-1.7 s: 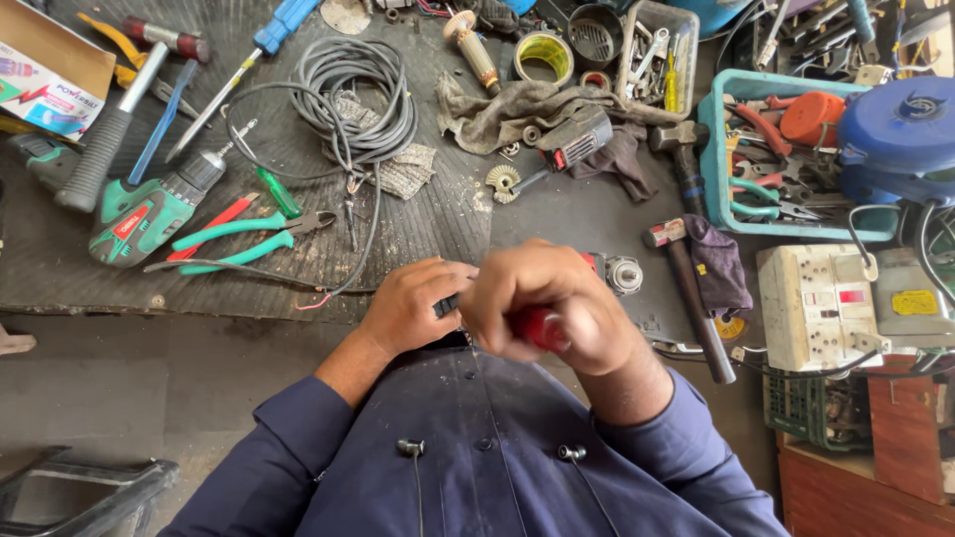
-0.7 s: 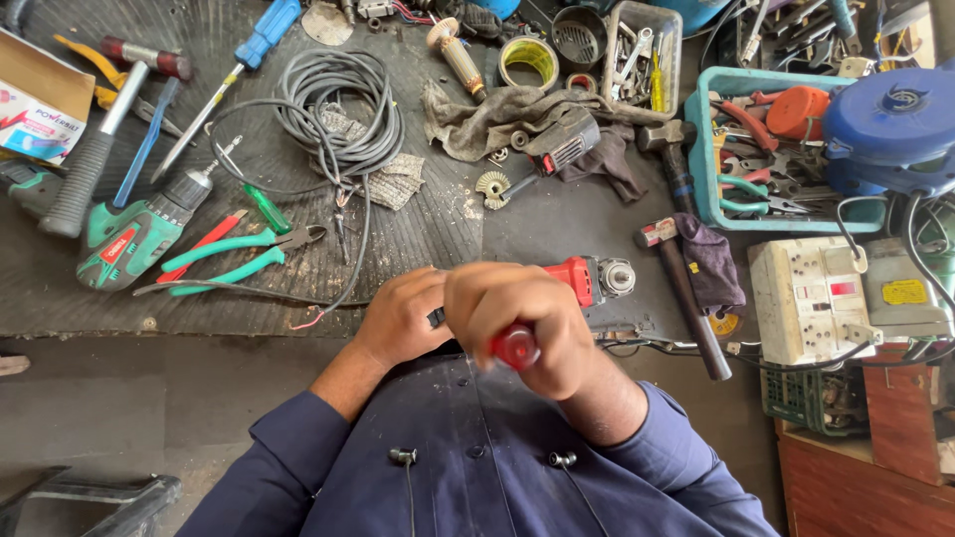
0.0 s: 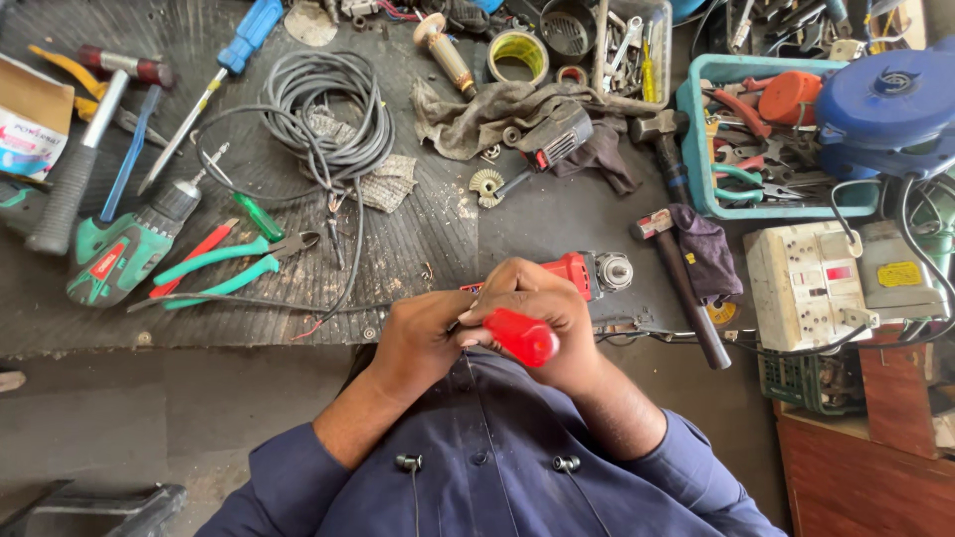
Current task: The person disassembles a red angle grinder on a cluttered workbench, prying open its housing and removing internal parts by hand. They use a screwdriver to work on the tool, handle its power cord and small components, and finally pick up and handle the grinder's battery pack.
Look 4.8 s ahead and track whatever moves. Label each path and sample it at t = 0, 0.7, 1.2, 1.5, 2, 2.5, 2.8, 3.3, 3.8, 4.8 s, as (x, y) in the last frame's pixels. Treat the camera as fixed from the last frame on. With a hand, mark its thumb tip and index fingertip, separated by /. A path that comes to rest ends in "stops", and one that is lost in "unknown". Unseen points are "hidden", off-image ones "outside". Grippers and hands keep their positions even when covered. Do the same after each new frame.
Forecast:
red-handled screwdriver: (515, 334) (497, 334) (513, 301) (528, 325) (598, 301) (612, 322) (623, 339) (558, 339) (523, 326) (451, 299)
red angle grinder: (555, 277) (551, 278) (555, 278) (549, 272) (532, 276) (526, 271) (516, 270) (528, 283) stops
black power cord: (276, 304) (276, 304) (276, 304) (276, 304) (267, 300) (261, 295) (251, 293) (244, 303) stops
left hand: (480, 324)/(477, 302) (470, 315)/(456, 303) (467, 311)/(470, 293) (470, 324)/(474, 297) (472, 313)/(468, 299) (472, 306)/(477, 296) (465, 307)/(465, 295) (437, 262)/(451, 259) (459, 309)/(464, 295) (465, 317)/(459, 294)
right hand: (468, 347)/(471, 319) (463, 338)/(462, 310) (473, 337)/(472, 298) (471, 333)/(491, 296) (536, 318)/(563, 258) (606, 282)/(583, 231) (659, 322)/(600, 283) (676, 438)/(542, 352) (590, 377)/(520, 333) (513, 288)/(479, 323)

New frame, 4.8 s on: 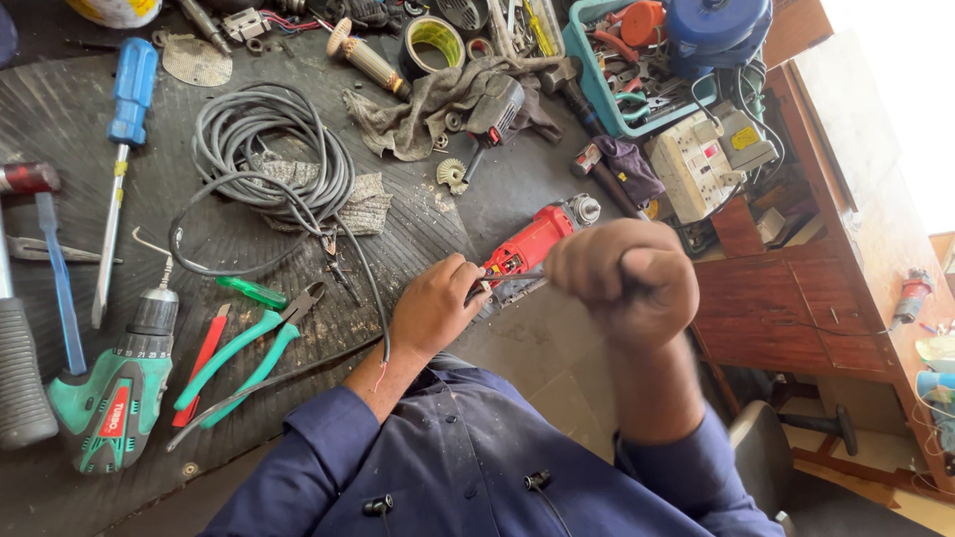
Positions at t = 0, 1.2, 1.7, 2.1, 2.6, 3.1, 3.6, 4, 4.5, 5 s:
red-handled screwdriver: (582, 274) (586, 261) (574, 231) (590, 236) (619, 213) (590, 176) (588, 180) (595, 165) (570, 251) (554, 255)
red angle grinder: (530, 245) (531, 230) (519, 252) (567, 216) (502, 260) (511, 245) (510, 249) (510, 250) (531, 231) (556, 216)
black power cord: (284, 377) (297, 372) (301, 366) (302, 365) (305, 362) (307, 359) (310, 359) (310, 359) (305, 360) (322, 356)
left hand: (489, 295)/(478, 278) (491, 292)/(478, 276) (487, 285)/(476, 277) (481, 286)/(470, 278) (480, 282)/(470, 275) (477, 280)/(468, 271) (480, 280)/(470, 270) (478, 281)/(470, 268) (478, 299)/(461, 266) (488, 284)/(481, 272)
right hand: (644, 245)/(611, 283) (632, 265)/(597, 269) (626, 238)/(572, 241) (629, 196)/(565, 235) (665, 163)/(594, 230) (633, 101)/(564, 182) (628, 133)/(551, 166) (644, 116)/(568, 168) (588, 253)/(534, 245) (551, 259)/(524, 266)

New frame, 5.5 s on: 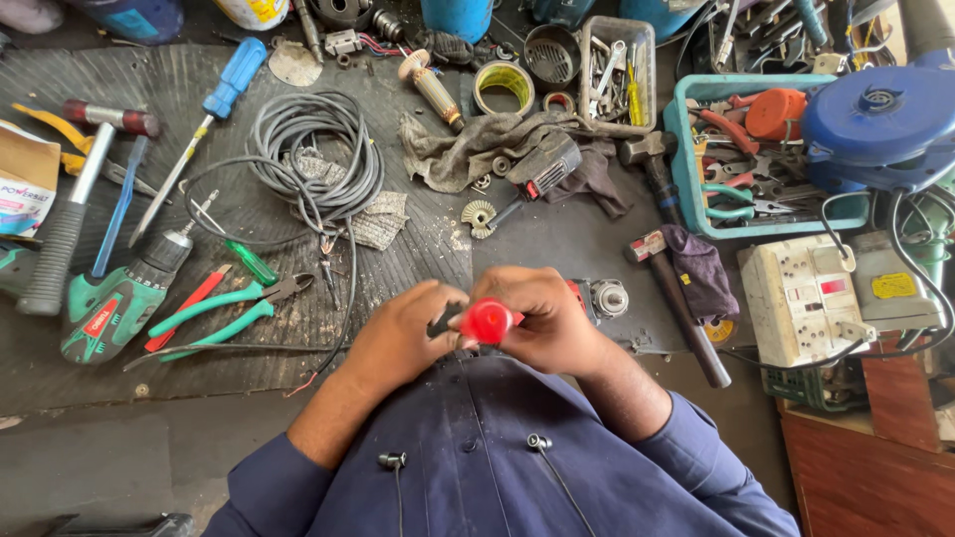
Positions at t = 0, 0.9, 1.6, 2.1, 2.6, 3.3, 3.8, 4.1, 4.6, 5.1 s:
red-handled screwdriver: (485, 321) (663, 201) (613, 208) (613, 208) (613, 208) (613, 208) (625, 207) (646, 227) (420, 314) (416, 321)
red angle grinder: (576, 301) (530, 315) (528, 317) (522, 324) (525, 345) (521, 335) (527, 336) (524, 338) (551, 325) (553, 325)
black power cord: (261, 346) (266, 348) (273, 347) (276, 393) (280, 394) (300, 393) (277, 379) stops
small cord clamp with screw: hidden (475, 281) (493, 263) stops
left hand: (468, 342)/(458, 309) (470, 288)/(459, 278) (454, 338)/(442, 313) (437, 368)/(418, 368) (440, 384)/(420, 378) (233, 410)/(228, 406) (451, 348)/(455, 323) (449, 335)/(459, 313) (450, 342)/(437, 337) (449, 334)/(437, 334)
right hand: (469, 339)/(460, 328) (643, 215)/(653, 190) (565, 268)/(571, 218) (497, 364)/(489, 300) (542, 373)/(526, 312) (528, 312)/(539, 275) (624, 191)/(671, 172) (690, 203)/(667, 187) (456, 340)/(418, 331) (452, 338)/(411, 330)

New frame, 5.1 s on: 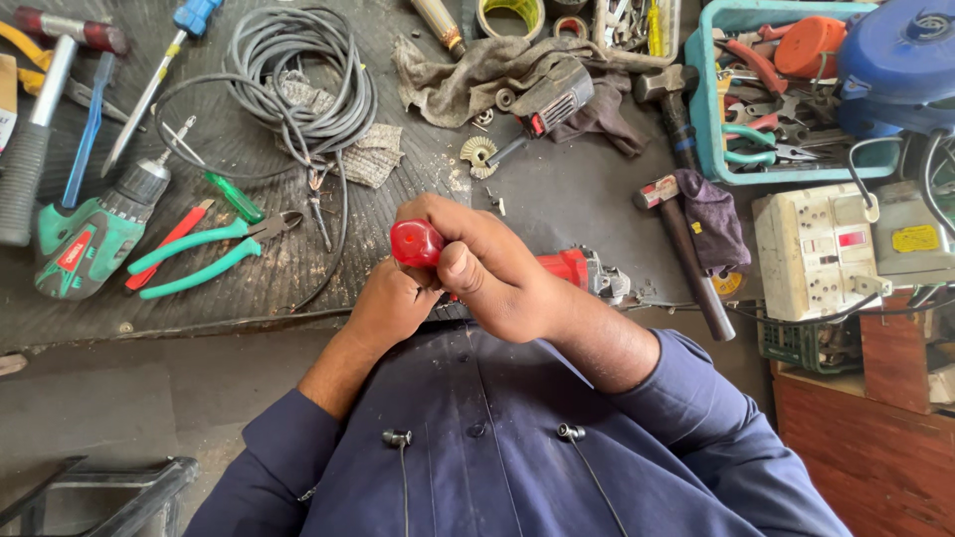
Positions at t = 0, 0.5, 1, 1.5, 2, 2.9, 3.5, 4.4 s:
red-handled screwdriver: (418, 246) (444, 290) (493, 276) (409, 278) (492, 305) (486, 289) (496, 289) (518, 227)
red angle grinder: (560, 273) (572, 273) (508, 286) (525, 289) (519, 296) (565, 273) (567, 272) (520, 287)
left hand: (451, 280)/(438, 280) (453, 289)/(456, 269) (469, 311)/(469, 239) (474, 307)/(476, 252) (484, 293)/(512, 272) (469, 291)/(459, 276) (464, 292)/(445, 270) (457, 292)/(459, 275)
right hand: (459, 262)/(412, 262) (472, 321)/(437, 279) (538, 286)/(496, 291) (509, 303)/(508, 312) (662, 271)/(511, 272) (464, 308)/(461, 278) (458, 301)/(457, 279) (503, 252)/(487, 242)

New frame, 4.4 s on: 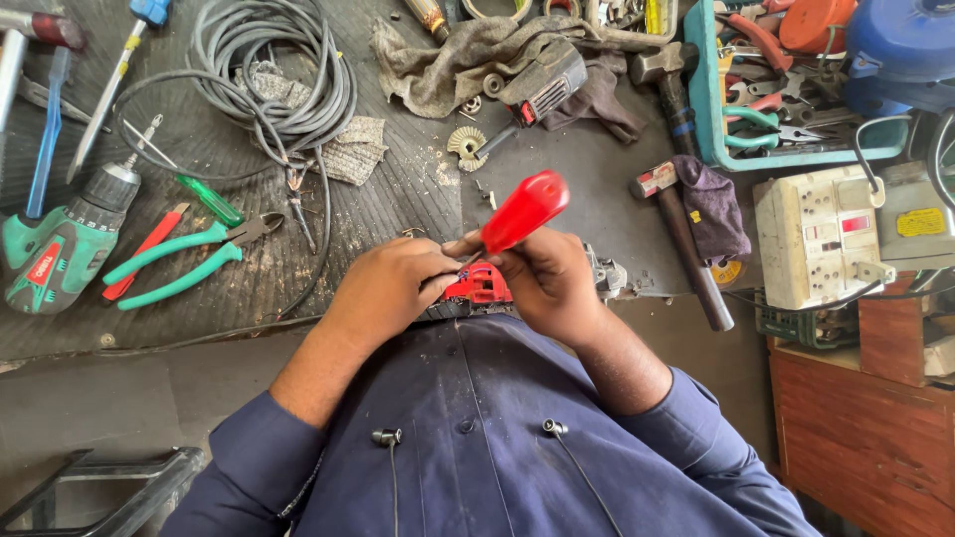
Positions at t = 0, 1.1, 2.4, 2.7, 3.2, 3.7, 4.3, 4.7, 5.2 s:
red-handled screwdriver: (507, 228) (552, 205) stops
red angle grinder: (515, 282) (527, 277) (519, 263) (504, 257) (503, 249) (498, 258) (493, 263) stops
black power cord: (261, 327) (261, 327) (262, 330) (264, 331) (274, 328) (286, 329) (288, 333) (299, 329) (296, 331)
left hand: (449, 289)/(451, 271) (423, 288)/(437, 267) (430, 296)/(410, 278) (445, 302)/(425, 297) (431, 281)/(419, 265) (446, 271)/(430, 280) (438, 270)/(424, 278) (444, 287)/(427, 291) (436, 277)/(411, 287)
right hand: (494, 250)/(477, 241) (603, 199)/(609, 173) (542, 288)/(551, 225) (507, 280)/(501, 223) (496, 281)/(514, 225) (483, 288)/(502, 226) (487, 293)/(503, 230) stops

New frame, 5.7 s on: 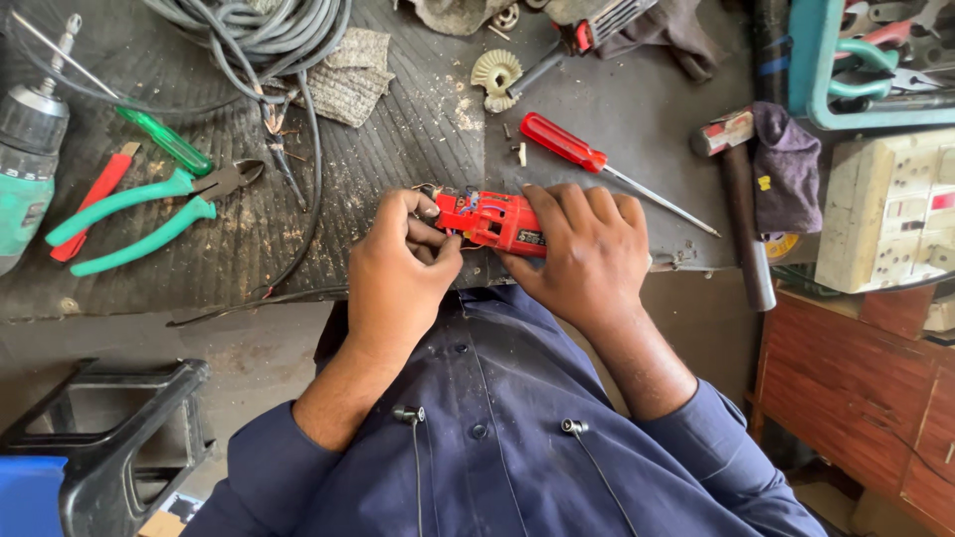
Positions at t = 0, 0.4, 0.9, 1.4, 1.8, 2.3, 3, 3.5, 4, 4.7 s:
red-handled screwdriver: (606, 167) (606, 167) (606, 167) (606, 167) (606, 167) (606, 167) (606, 167) (606, 167) (606, 167) (612, 53)
red angle grinder: (518, 225) (522, 211) (519, 207) (518, 217) (521, 215) (532, 222) (532, 224) (543, 193) (537, 230) (547, 224)
black power cord: (291, 297) (296, 292) (262, 304) (265, 302) (327, 271) (242, 248) (179, 258) (201, 258) (211, 277) (235, 269)
left hand: (455, 240)/(427, 219) (443, 240)/(437, 212) (424, 258)/(398, 249) (423, 265)/(397, 270) (354, 270)/(339, 261) (120, 287)/(112, 271) (344, 290)/(341, 263) (367, 232)/(353, 222) (351, 231)/(342, 214) (459, 271)/(442, 229)
right hand: (508, 256)/(529, 186) (505, 250)/(525, 179) (506, 243)/(527, 176) (509, 255)/(527, 183) (513, 252)/(533, 182) (528, 254)/(541, 189) (521, 261)/(551, 189) (565, 246)/(565, 183) (568, 259)/(549, 193) (609, 85)/(624, 42)

